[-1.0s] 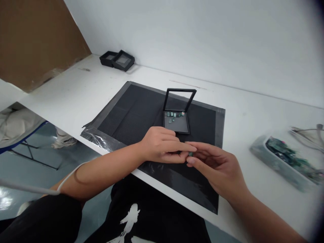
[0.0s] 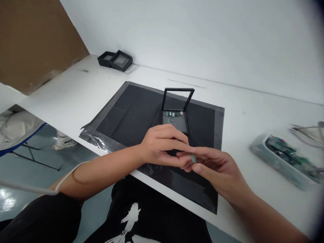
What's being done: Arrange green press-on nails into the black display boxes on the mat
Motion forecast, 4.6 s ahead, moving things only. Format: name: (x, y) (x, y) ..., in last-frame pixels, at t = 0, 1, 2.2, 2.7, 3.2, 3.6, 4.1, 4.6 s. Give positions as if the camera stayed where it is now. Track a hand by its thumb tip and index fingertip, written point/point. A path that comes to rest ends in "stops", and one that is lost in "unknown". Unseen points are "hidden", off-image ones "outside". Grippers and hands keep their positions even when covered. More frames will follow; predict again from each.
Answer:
left hand: (195, 158)/(194, 151) (196, 157)/(195, 150) (195, 159)/(199, 157) (193, 159)/(201, 161) (193, 159)/(200, 161) (194, 161)/(200, 162) (195, 159)/(200, 162) (194, 162)/(199, 165)
right hand: (190, 165)/(186, 150) (194, 161)/(185, 150) (187, 159)/(183, 150) (190, 163)/(186, 156) (189, 161)/(186, 154) (188, 163)/(185, 154) (188, 161)/(184, 151) (187, 164)/(183, 154)

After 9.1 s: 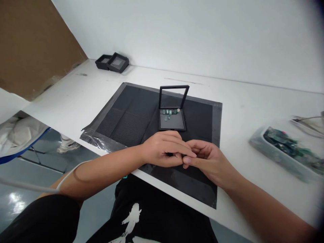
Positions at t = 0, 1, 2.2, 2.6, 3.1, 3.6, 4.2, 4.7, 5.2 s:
left hand: (188, 155)/(194, 158) (186, 153)/(196, 156) (183, 153)/(195, 158) (183, 152)/(195, 155) (184, 152)/(194, 157) (183, 157)/(197, 161) (185, 146)/(193, 144) (180, 142)/(195, 143) (180, 138)/(196, 140)
right hand: (181, 159)/(180, 154) (182, 156)/(180, 153) (180, 159)/(180, 155) (181, 156)/(180, 151) (180, 158)/(179, 151) (180, 162)/(185, 157) (187, 153)/(181, 142) (182, 150)/(179, 141) (183, 148)/(180, 143)

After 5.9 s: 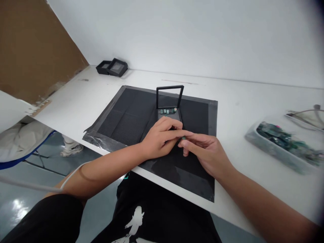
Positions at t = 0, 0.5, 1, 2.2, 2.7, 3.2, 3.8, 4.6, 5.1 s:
green press-on nail: (184, 138) (183, 137) (182, 136) (174, 120) (172, 121) (176, 118) (170, 118) (168, 118) (168, 116)
left hand: (179, 134)/(194, 135) (179, 134)/(192, 132) (179, 134)/(193, 133) (163, 119)/(166, 115) (167, 123)/(167, 116) (168, 123)/(168, 117) (167, 124)/(169, 116) (167, 124)/(166, 116) (165, 123)/(165, 116)
right hand: (181, 142)/(180, 144) (181, 139)/(179, 140) (181, 139)/(179, 139) (173, 123)/(173, 119) (175, 121)/(172, 120) (173, 121)/(175, 116) (174, 120)/(171, 116) stops

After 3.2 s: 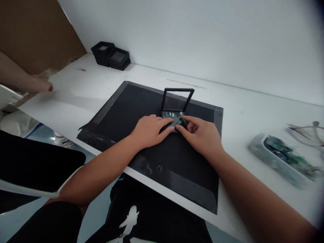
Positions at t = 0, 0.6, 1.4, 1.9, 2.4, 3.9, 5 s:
green press-on nail: (181, 122) (175, 122) stops
clear plastic tub of green nails: (285, 159) (285, 159) (285, 159) (285, 159) (285, 159) (234, 173) (253, 177)
left hand: (173, 128)/(172, 120) (172, 129)/(173, 120) (171, 128)/(171, 120) (170, 127)/(169, 119) (169, 124)/(169, 119) (241, 188)/(221, 178) (244, 183)/(247, 171)
right hand: (178, 126)/(179, 120) (179, 125)/(175, 119) (177, 124)/(173, 119) (178, 123)/(173, 118) (218, 139)/(215, 125) (266, 169)/(255, 167) (282, 178)/(278, 169)

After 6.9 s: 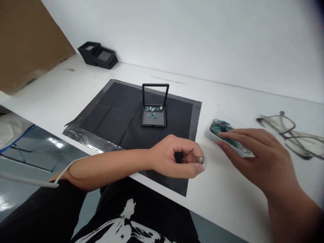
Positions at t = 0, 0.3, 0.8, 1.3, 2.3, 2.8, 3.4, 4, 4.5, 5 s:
pale green glossy press-on nail: (202, 161) (199, 155) (204, 155) (214, 153) (217, 157) (215, 160) (211, 162) (208, 158) (200, 153) (194, 152)
left hand: (203, 171)/(196, 168) (207, 149)/(198, 158) (207, 154)/(199, 157) (197, 130)/(202, 150) (187, 122)/(214, 159) (184, 119)/(212, 163) (184, 118)/(211, 163) (195, 128)/(205, 161) (150, 127)/(153, 115) (152, 129)/(157, 115)
right hand: (221, 144)/(219, 136) (208, 161)/(208, 147) (203, 160)/(202, 149) (208, 159)/(215, 147) (209, 163)/(218, 153) (207, 166)/(216, 155) (206, 168)/(215, 159) (204, 164)/(210, 154) (199, 157)/(201, 149) (195, 155)/(195, 148)

